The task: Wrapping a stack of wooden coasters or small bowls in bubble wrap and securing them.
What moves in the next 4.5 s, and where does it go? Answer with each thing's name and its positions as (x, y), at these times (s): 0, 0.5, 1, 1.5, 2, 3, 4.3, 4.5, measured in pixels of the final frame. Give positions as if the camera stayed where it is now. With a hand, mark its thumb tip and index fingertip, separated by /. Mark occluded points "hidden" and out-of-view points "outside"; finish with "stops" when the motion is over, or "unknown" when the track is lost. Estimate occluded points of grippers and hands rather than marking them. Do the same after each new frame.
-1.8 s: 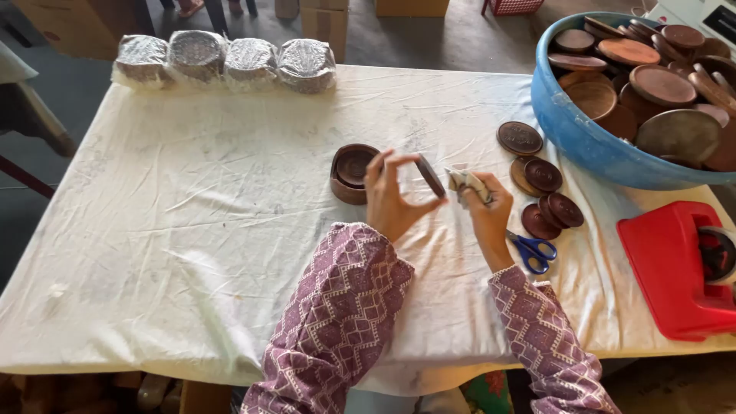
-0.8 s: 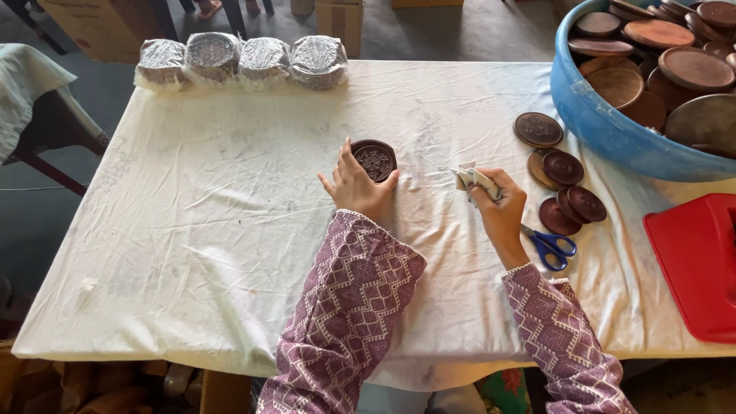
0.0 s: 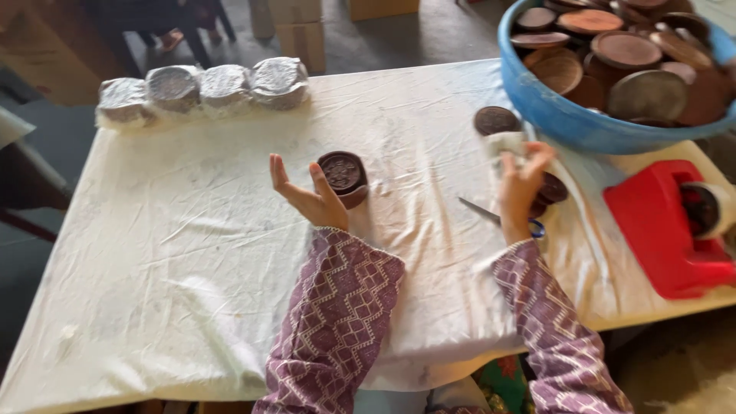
white wiping cloth: (506, 149) (515, 162) (548, 163) stops
left hand: (312, 165)/(273, 158) (337, 169)/(310, 160) (337, 169)/(312, 161) (299, 189)/(283, 180) (358, 229)/(353, 213) (470, 288)/(479, 276) (437, 280)/(462, 281) (440, 282)/(458, 278)
right hand: (504, 155)/(525, 144) (512, 165)/(525, 154) (482, 154)/(508, 131) (447, 177)/(447, 170) (471, 168)/(470, 156) outside outside/(659, 405) outside/(655, 408)

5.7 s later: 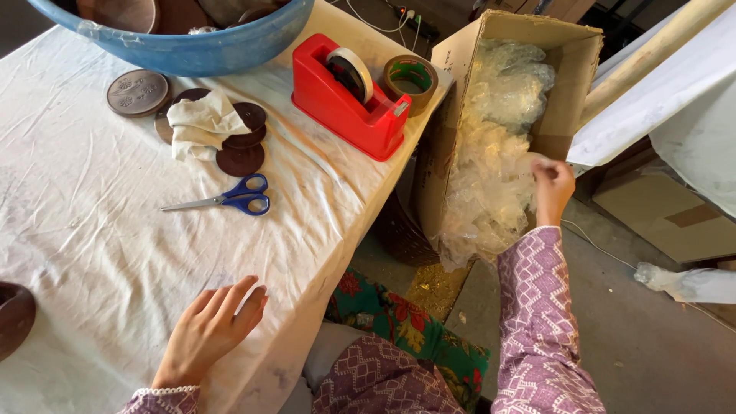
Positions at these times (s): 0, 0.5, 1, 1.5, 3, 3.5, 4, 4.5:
left hand: (253, 303)/(258, 287) (253, 300)/(257, 286) (246, 302)/(262, 285) (251, 301)/(270, 279) (264, 307)/(266, 295) (263, 312)/(265, 300) stops
right hand: (536, 162)/(544, 165) (547, 166)/(576, 144) (563, 128)/(583, 122) (558, 121)/(571, 104) (453, 179)/(452, 159) (510, 111)/(540, 72) (514, 115)/(526, 117) (534, 105)/(553, 93)

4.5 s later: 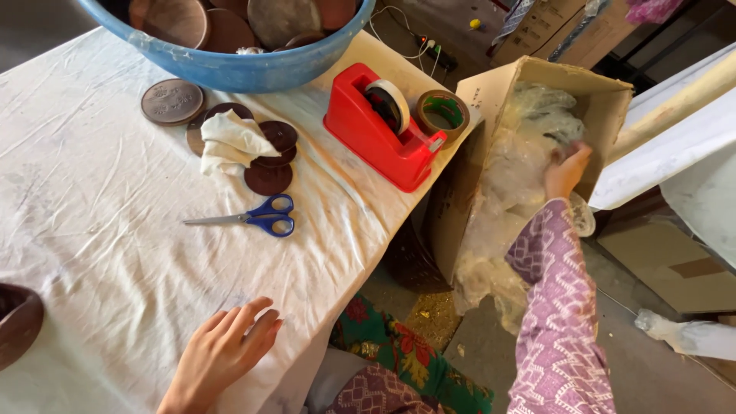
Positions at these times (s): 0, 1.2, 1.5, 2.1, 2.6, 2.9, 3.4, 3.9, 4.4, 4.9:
clear bubble wrap sheet: hidden (541, 142) (551, 151) (524, 166) (528, 166) (570, 179) (436, 206) (458, 228) (479, 243) (482, 254)
left hand: (273, 329)/(273, 316) (265, 329)/(262, 318) (268, 330)/(267, 318) (266, 326)/(264, 315) (268, 328)/(268, 316) (277, 323)/(276, 313) (441, 275)/(440, 241) (455, 217)/(445, 209) (451, 237)/(445, 233) (480, 239)/(459, 240)
right hand: (552, 149)/(572, 140) (568, 129)/(567, 124) (571, 141)/(572, 138) (578, 135)/(582, 129) (549, 131)/(556, 134) (573, 166)/(585, 171) (430, 242)/(430, 234) (446, 261)/(447, 253) (494, 213)/(478, 200) (493, 217)/(482, 193)

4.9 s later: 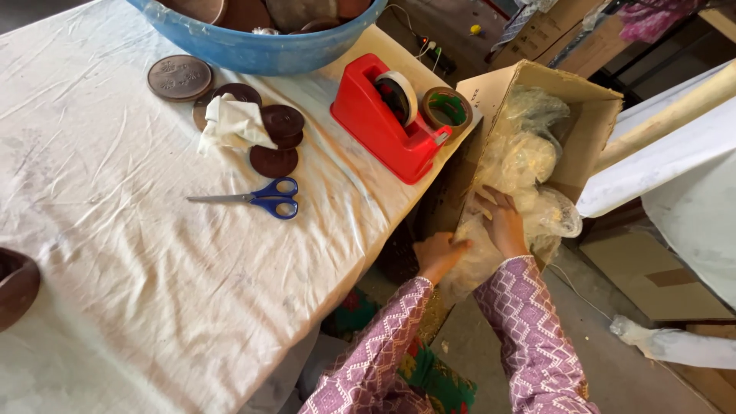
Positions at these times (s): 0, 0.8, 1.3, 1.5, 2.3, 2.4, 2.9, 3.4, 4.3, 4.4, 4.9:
clear bubble wrap sheet: (471, 255) (396, 325) (37, 283) outside outside outside outside (22, 263) (3, 283) stops
left hand: (470, 241)/(450, 242) (317, 363)/(280, 332) (28, 306)/outside outside outside outside outside (42, 279)/outside (32, 290)/outside (12, 291)/outside outside
right hand: (483, 220)/(475, 196) (414, 276)/(388, 260) (45, 253)/(35, 226) outside (20, 263)/outside (19, 256)/outside (2, 318)/outside (36, 247)/(35, 246) (43, 257)/(50, 263) (44, 254)/(48, 262) (41, 249)/(45, 257)

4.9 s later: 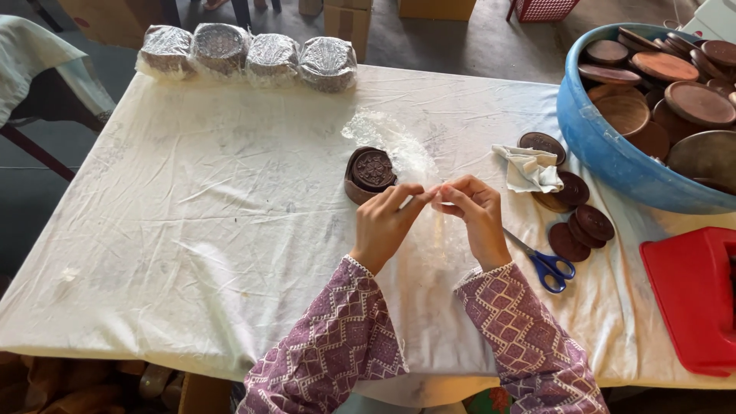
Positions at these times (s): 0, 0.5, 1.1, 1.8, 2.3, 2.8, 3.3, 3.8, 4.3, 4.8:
clear bubble wrap sheet: (421, 190) (423, 194) (418, 218) (414, 227) (408, 229) (399, 232) (406, 233) (408, 237) (418, 245) (433, 266)
left hand: (424, 199)/(431, 189) (395, 173)/(386, 172) (441, 207)/(443, 181) (427, 208)/(430, 199) (435, 218)/(439, 197) (428, 218)/(437, 211) (436, 218)/(431, 188) (435, 230)/(440, 223) (447, 246)/(444, 236) (439, 218)/(435, 225)
right hand: (449, 187)/(445, 192) (507, 170)/(506, 172) (471, 188)/(471, 192) (478, 186)/(478, 190) (464, 191)/(464, 198) (464, 191)/(464, 200) (466, 186)/(466, 194) (468, 188)/(467, 195) (497, 180)/(498, 187) (482, 177)/(481, 182)

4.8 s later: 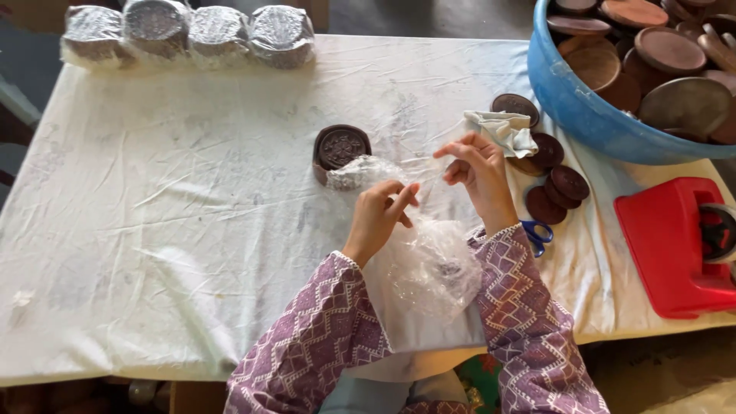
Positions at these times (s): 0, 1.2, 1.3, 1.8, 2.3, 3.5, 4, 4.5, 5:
clear bubble wrap sheet: (414, 239) (411, 236) (412, 236) (416, 233) (413, 233) (436, 183) (434, 167) (390, 188) (391, 167)
left hand: (417, 190)/(414, 198) (405, 175)/(406, 168) (408, 177)/(409, 168) (431, 194)/(426, 189) (430, 193)/(425, 193) (414, 173)/(374, 150) (355, 143)/(351, 134) (430, 186)/(422, 154) (380, 159)/(356, 155)
right hand: (458, 144)/(458, 150) (422, 180)/(427, 162) (424, 180)/(433, 167) (607, 231)/(611, 221) (641, 321)/(658, 333) (478, 137)/(488, 131) (513, 134)/(517, 127) (446, 166)/(451, 147) (426, 171)/(435, 157)

